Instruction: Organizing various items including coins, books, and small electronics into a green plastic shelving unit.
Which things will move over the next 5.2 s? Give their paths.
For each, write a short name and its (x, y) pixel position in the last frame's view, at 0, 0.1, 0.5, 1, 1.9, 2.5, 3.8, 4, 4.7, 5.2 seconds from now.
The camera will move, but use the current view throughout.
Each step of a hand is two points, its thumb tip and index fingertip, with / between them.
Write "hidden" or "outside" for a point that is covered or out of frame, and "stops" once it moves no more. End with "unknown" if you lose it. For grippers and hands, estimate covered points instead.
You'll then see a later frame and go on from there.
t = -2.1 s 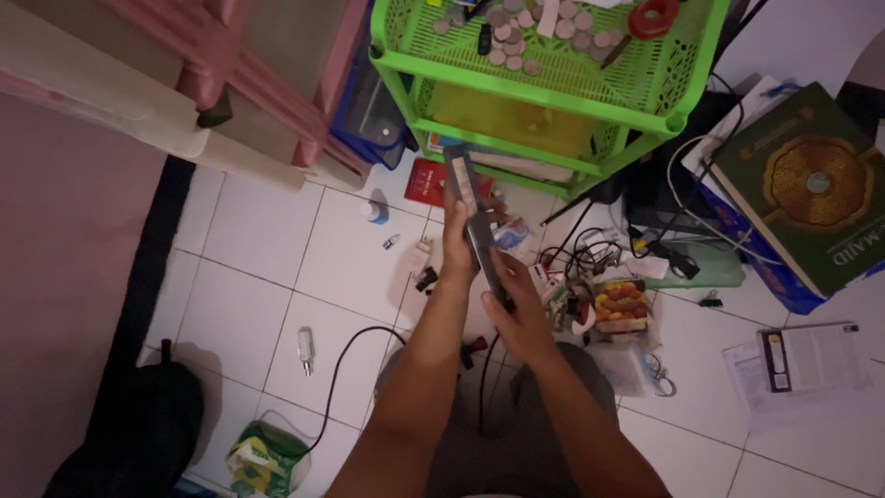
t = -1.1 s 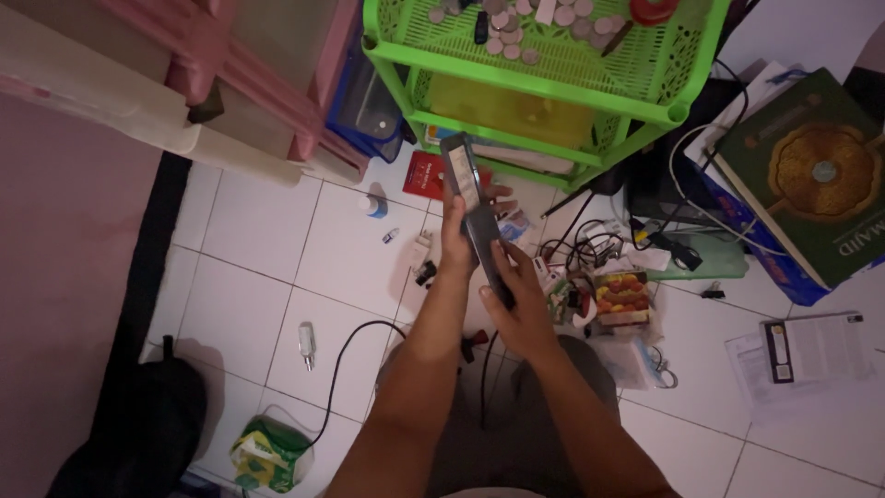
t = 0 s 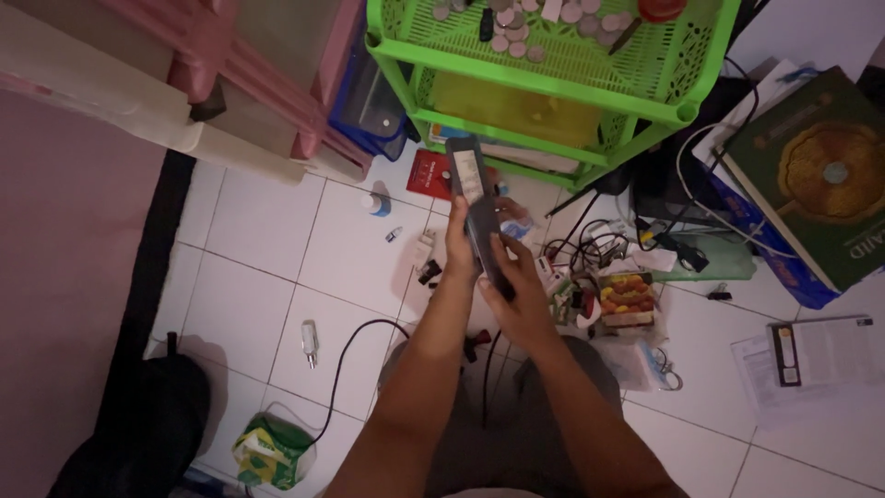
flat dark grey box: (480, 219) (478, 214) (480, 215) (478, 216) (485, 247) (490, 237) (486, 222) (487, 222) (486, 235) (487, 240)
left hand: (457, 195)/(492, 171) (455, 192)/(488, 168) (463, 201)/(470, 160) (457, 197)/(472, 168) (480, 189)/(507, 198) (503, 220)/(501, 190) (468, 187)/(489, 180) (475, 188)/(490, 183) (448, 175)/(474, 166) (462, 203)/(495, 200)
right hand: (484, 280)/(495, 235) (481, 279)/(493, 236) (481, 279)/(491, 235) (477, 281)/(491, 239) (502, 292)/(494, 240) (519, 270)/(498, 248) (495, 278)/(498, 239) (493, 274)/(498, 234) (492, 290)/(494, 248) (487, 270)/(492, 233)

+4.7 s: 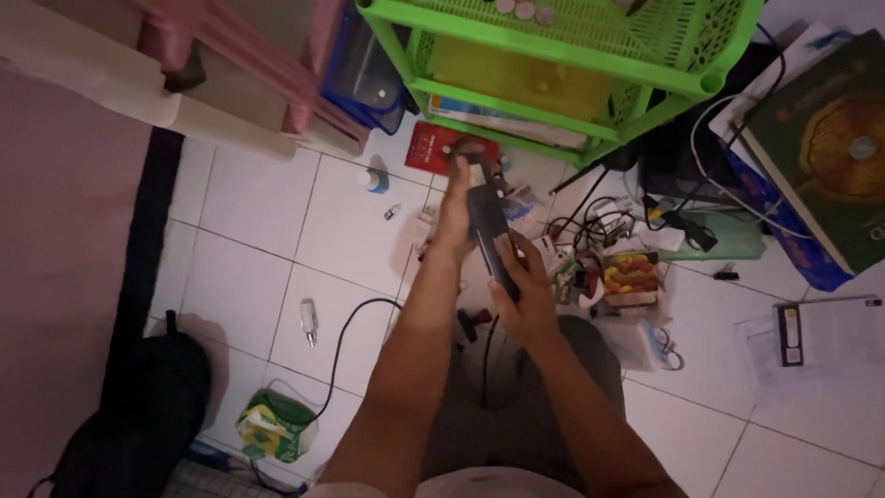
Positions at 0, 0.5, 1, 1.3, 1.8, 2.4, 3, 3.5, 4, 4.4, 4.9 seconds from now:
flat dark grey box: (491, 225) (491, 230) (496, 217) (521, 203) (537, 212) (536, 206) (540, 85) hidden hidden hidden hidden
left hand: (452, 161)/(479, 152) (466, 190)/(500, 187) (472, 167)/(466, 166) (479, 179)/(472, 173) (491, 190)/(488, 177) (488, 189)/(492, 184) (500, 67)/(495, 53) (528, 64)/(521, 45) (510, 77)/(506, 68) (472, 173)/(473, 168) (471, 225)/(469, 220)
right hand: (496, 283)/(499, 240) (492, 262)/(497, 224) (518, 250)/(516, 239) (567, 221)/(549, 224) (586, 206)/(567, 214) (587, 206)/(574, 204) (590, 95)/(586, 104) (605, 51)/(604, 63) (578, 89)/(584, 96) (549, 162)/(557, 138) (534, 230)/(541, 210)

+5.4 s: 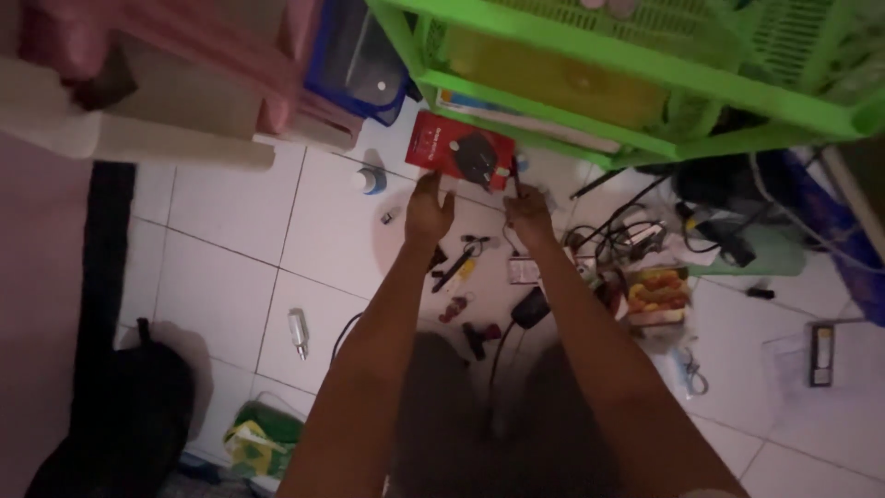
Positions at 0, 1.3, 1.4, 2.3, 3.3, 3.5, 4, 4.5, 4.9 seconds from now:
red product box: (460, 151) (497, 238) (505, 253) (562, 359) (515, 121) (519, 129) (529, 150) stops
left hand: (449, 191)/(438, 169) (448, 247)/(441, 230) (450, 261)/(443, 243) (485, 325)/(474, 290) (455, 104)/(447, 88) (451, 94)/(431, 70) (497, 204)/(502, 188) (583, 313)/(576, 298) (619, 331)/(612, 317)
right hand: (506, 198)/(512, 186) (536, 260)/(531, 254) (550, 273)/(543, 266) (602, 336)/(594, 334) (545, 116)/(546, 116) (524, 112)/(532, 108) (586, 216)/(596, 197) (670, 320)/(672, 300) (707, 339)/(706, 323)

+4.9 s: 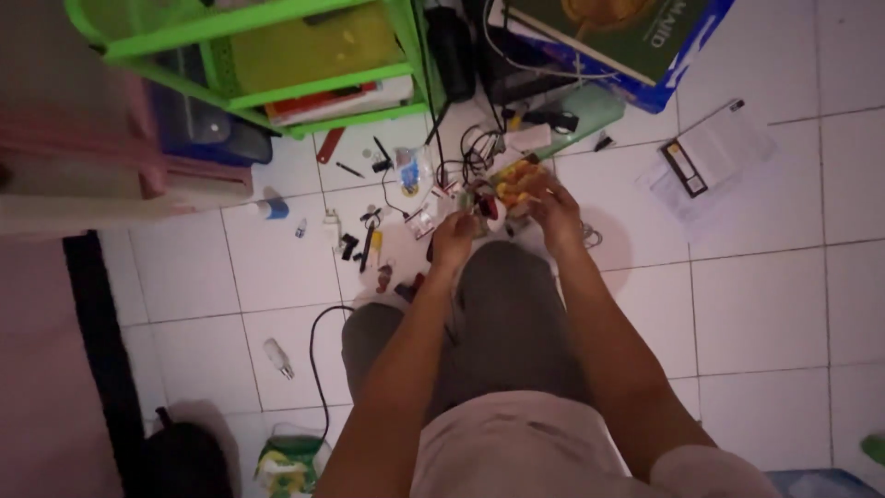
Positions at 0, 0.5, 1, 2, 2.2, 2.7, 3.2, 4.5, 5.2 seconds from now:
fruit-print box: (517, 185) (512, 193) (505, 204) (409, 174) (397, 176) (381, 118) (379, 55) hidden hidden
left hand: (474, 217)/(470, 211) (470, 218)/(464, 207) (496, 217)/(486, 216) (357, 208)/(350, 192) (346, 212)/(335, 197) (331, 143)/(316, 121) (331, 44)/(333, 42) (437, 229)/(415, 186) (425, 205)/(413, 187)
right hand: (543, 189)/(542, 179) (544, 192)/(547, 179) (515, 209)/(525, 189) (426, 182)/(426, 179) (409, 186)/(405, 186) (393, 131)/(395, 100) (371, 75)/(380, 34) (452, 201)/(450, 183) (439, 197)/(446, 183)

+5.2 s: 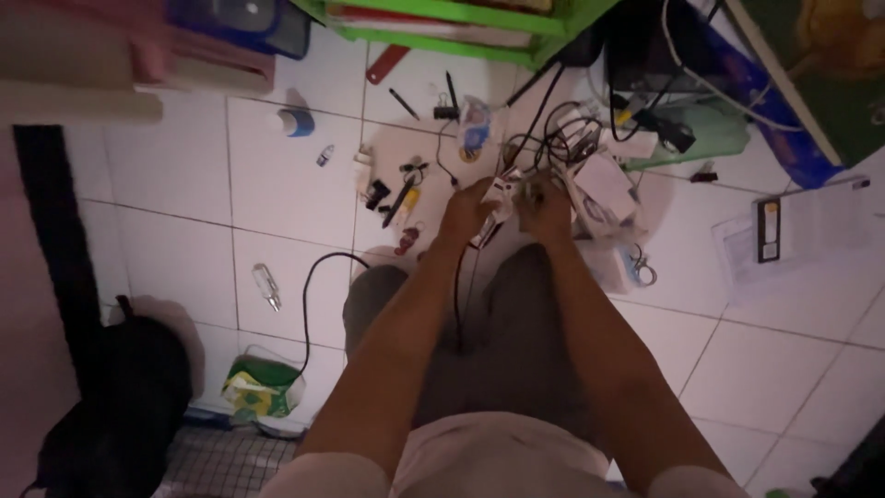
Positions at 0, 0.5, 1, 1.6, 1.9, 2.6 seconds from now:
bunch of medicine packets: (501, 205) (497, 152) (477, 142) (472, 152) (455, 178) (456, 170)
left hand: (498, 201)/(491, 175) (475, 187)/(464, 155) (439, 210)/(424, 181) (441, 212)/(425, 171) (431, 216)/(413, 185) (428, 188)/(408, 161)
right hand: (516, 196)/(529, 182) (500, 182)/(530, 132) (465, 205)/(469, 177) (457, 214)/(465, 182) (443, 220)/(450, 195) (444, 194)/(447, 174)

